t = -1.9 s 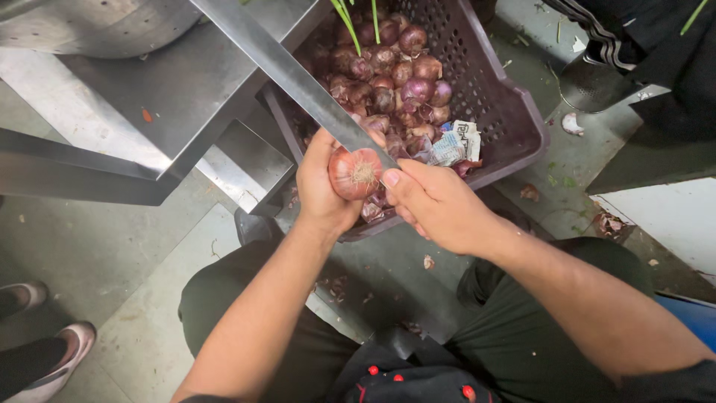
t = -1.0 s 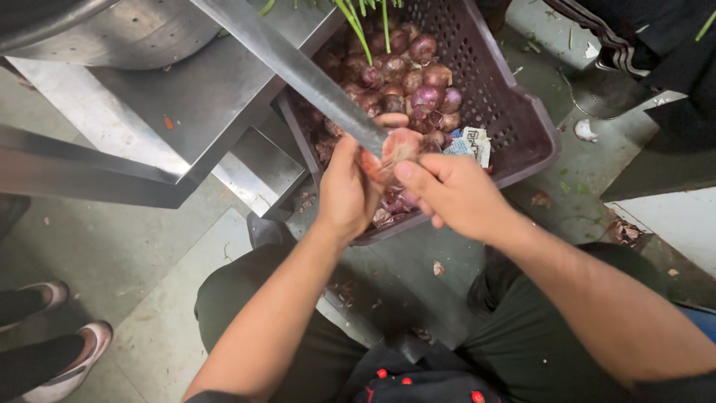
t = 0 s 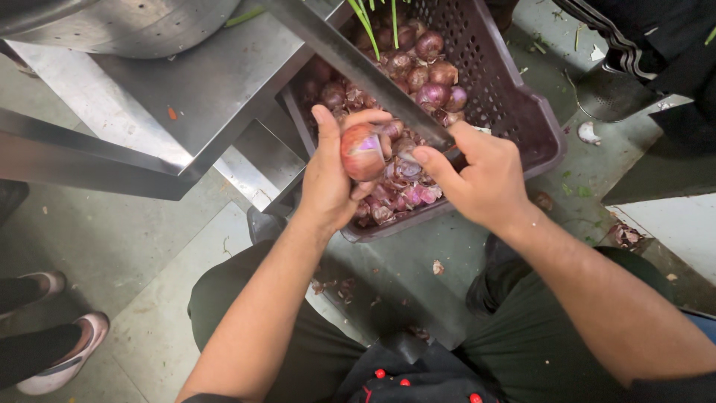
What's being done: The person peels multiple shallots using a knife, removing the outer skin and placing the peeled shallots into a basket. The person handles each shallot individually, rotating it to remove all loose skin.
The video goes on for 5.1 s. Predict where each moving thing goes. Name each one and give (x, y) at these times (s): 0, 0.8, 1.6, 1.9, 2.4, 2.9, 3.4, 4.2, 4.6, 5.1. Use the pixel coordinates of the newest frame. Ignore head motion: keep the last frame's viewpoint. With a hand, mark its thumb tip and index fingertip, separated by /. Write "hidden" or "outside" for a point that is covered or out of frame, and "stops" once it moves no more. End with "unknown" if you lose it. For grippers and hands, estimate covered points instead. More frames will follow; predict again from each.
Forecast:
long steel knife: (367, 76) (294, 128) (294, 193) (299, 250) (284, 216) (414, 64) (391, 72) (312, 108) (306, 117) (303, 163)
round reddish-purple shallot: (362, 152) (378, 177) (386, 190) (386, 182) (386, 141) (347, 125) (364, 133) (373, 166) (387, 172) (386, 163)
left hand: (314, 111)/(383, 120) (358, 126)/(392, 148) (400, 150)/(396, 175) (379, 131)/(393, 150) (366, 150)/(376, 112) (370, 134)/(312, 78) (334, 123)/(364, 104) (343, 120)/(397, 146) (356, 125)/(411, 159) (347, 126)/(397, 154)
right hand: (422, 152)/(441, 145) (417, 175)/(433, 178) (402, 202)/(435, 192) (397, 225)/(434, 211) (406, 213)/(433, 199) (438, 123)/(457, 134) (423, 139)/(439, 144) (417, 166)/(421, 170) (411, 172)/(422, 171) (389, 195)/(415, 181)

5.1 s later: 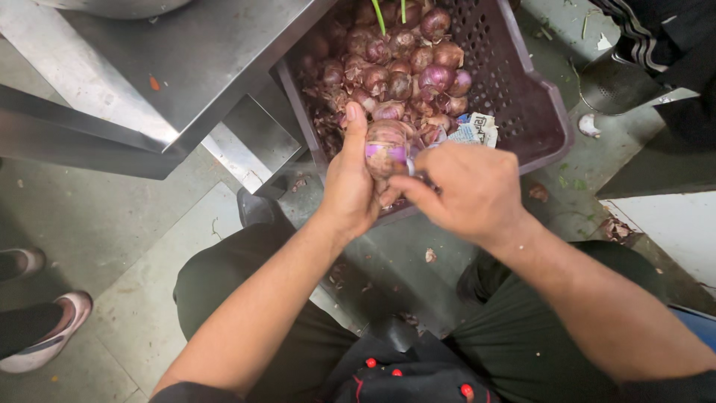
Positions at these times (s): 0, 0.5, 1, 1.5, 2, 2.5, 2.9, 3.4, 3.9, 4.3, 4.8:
long steel knife: (299, 145) (294, 190) (290, 187) (288, 180) (276, 157) (335, 143) (272, 165) (431, 42) (389, 53) (298, 127) (277, 180)
round reddish-purple shallot: (388, 150) (392, 148) (391, 148) (382, 144) (380, 148) (379, 140) (376, 121) (376, 101) (382, 118) (390, 147) (386, 146)
left hand: (348, 107)/(400, 140) (354, 108)/(395, 142) (355, 108)/(395, 135) (339, 111)/(392, 130) (350, 121)/(392, 133) (337, 116)/(387, 120) (333, 106)/(378, 98) (344, 95)/(364, 86) (382, 119)/(386, 87) (367, 109)/(395, 118) (340, 106)/(385, 113)
right hand: (391, 184)/(420, 170) (396, 192)/(422, 173) (393, 183)/(431, 169) (390, 182)/(414, 154) (379, 187)/(410, 144) (389, 184)/(427, 146) (386, 174)/(415, 170) (434, 126)/(451, 103) (418, 151)/(439, 119) (394, 178)/(426, 155) (393, 185)/(422, 172)

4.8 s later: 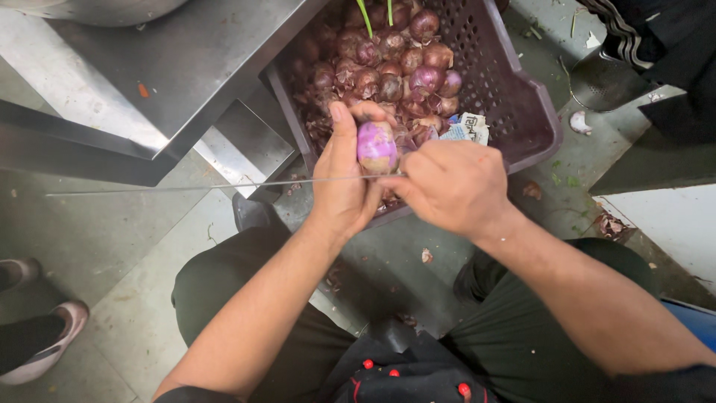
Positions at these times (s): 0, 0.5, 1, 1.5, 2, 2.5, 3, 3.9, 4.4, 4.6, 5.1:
long steel knife: (268, 184) (281, 129) (269, 114) (282, 148) (283, 214) (278, 210) (272, 222) (267, 140) (261, 98) (279, 176) (286, 205)
round reddish-purple shallot: (377, 148) (382, 141) (388, 144) (387, 137) (366, 133) (366, 153) (365, 154) (376, 143) (378, 139) (374, 137) (368, 128)
left hand: (330, 109)/(376, 115) (346, 107)/(378, 107) (360, 115)/(379, 106) (354, 111)/(372, 84) (320, 105)/(357, 96) (327, 111)/(366, 125) (324, 110)/(365, 124) (325, 103)/(368, 115) (339, 105)/(368, 106) (331, 111)/(358, 110) (316, 106)/(363, 96)
right hand: (385, 186)/(413, 172) (386, 174)/(421, 150) (388, 176)/(424, 136) (389, 172)/(421, 138) (400, 186)/(414, 166) (379, 184)/(395, 160) (382, 192)/(394, 168) (386, 167)/(413, 157) (382, 176)/(420, 139) (382, 171)/(406, 150) (386, 181)/(407, 163)

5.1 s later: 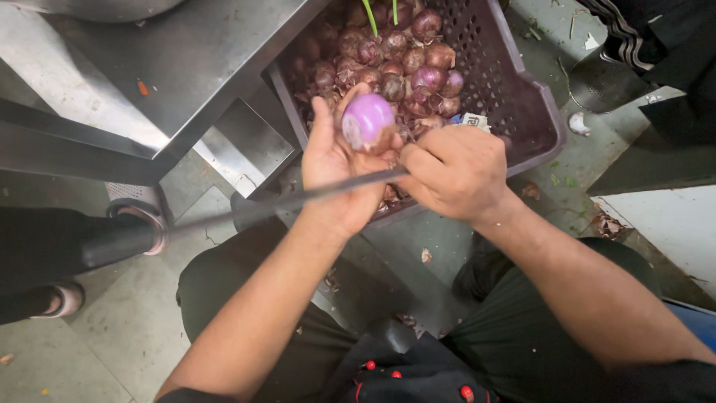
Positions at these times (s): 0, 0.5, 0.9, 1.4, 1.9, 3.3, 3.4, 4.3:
long steel knife: (285, 201) (268, 168) (248, 143) (260, 134) (263, 138) (305, 213) (319, 198) (283, 217)
round reddish-purple shallot: (368, 123) (367, 142) (373, 137) (375, 129) (375, 124) (359, 106) (348, 106) (364, 129)
left hand: (316, 100)/(364, 90) (331, 111)/(371, 111) (335, 106)/(376, 109) (325, 107)/(368, 107) (326, 102)/(365, 94) (324, 104)/(359, 97) (311, 99)/(347, 92) (323, 98)/(362, 108)
right hand: (387, 177)/(408, 159) (370, 176)/(401, 145) (373, 177)/(408, 139) (376, 170)/(409, 134) (370, 156)/(403, 132) (417, 185)/(429, 172) (418, 179)/(434, 167) (376, 194)/(400, 175)

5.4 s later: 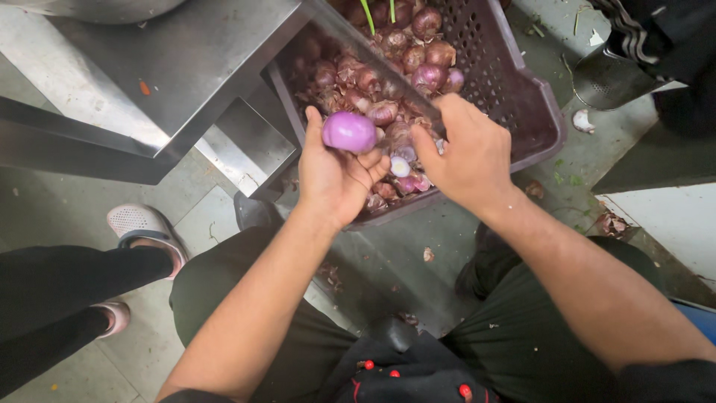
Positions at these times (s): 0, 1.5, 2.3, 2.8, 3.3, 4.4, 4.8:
long steel knife: (375, 60) (294, 129) (286, 216) (299, 102) (358, 94) (349, 141) (284, 106)
round reddish-purple shallot: (349, 132) (374, 133) (368, 127) (376, 128) (371, 129) (399, 124) (402, 120)
left hand: (307, 105)/(362, 115) (345, 126)/(368, 105) (338, 116)/(349, 101) (344, 127)/(356, 114) (343, 126)/(375, 99) (382, 151)/(398, 91) (382, 145)/(398, 95)
right hand: (416, 129)/(436, 116) (373, 160)/(411, 145) (392, 186)/(403, 167) (377, 149)/(415, 139) (389, 148)/(414, 127) (395, 160)/(432, 133) (398, 156)/(434, 123)

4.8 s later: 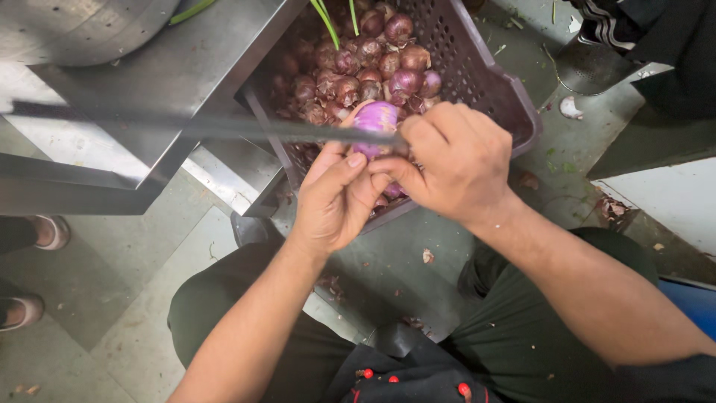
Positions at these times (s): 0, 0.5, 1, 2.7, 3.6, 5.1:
long steel knife: (257, 129) (283, 119) (256, 137) (539, 16) (535, 1) (369, 42)
left hand: (358, 156)/(372, 106) (361, 158)/(365, 104) (361, 157)/(361, 108) (380, 79)/(384, 48) (318, 79)/(298, 63) (376, 124)/(380, 79)
right hand: (374, 165)/(405, 130) (370, 170)/(408, 130) (372, 166)/(408, 129) (505, 78)/(533, 55) (538, 40)/(516, 39) (416, 116)/(424, 147)

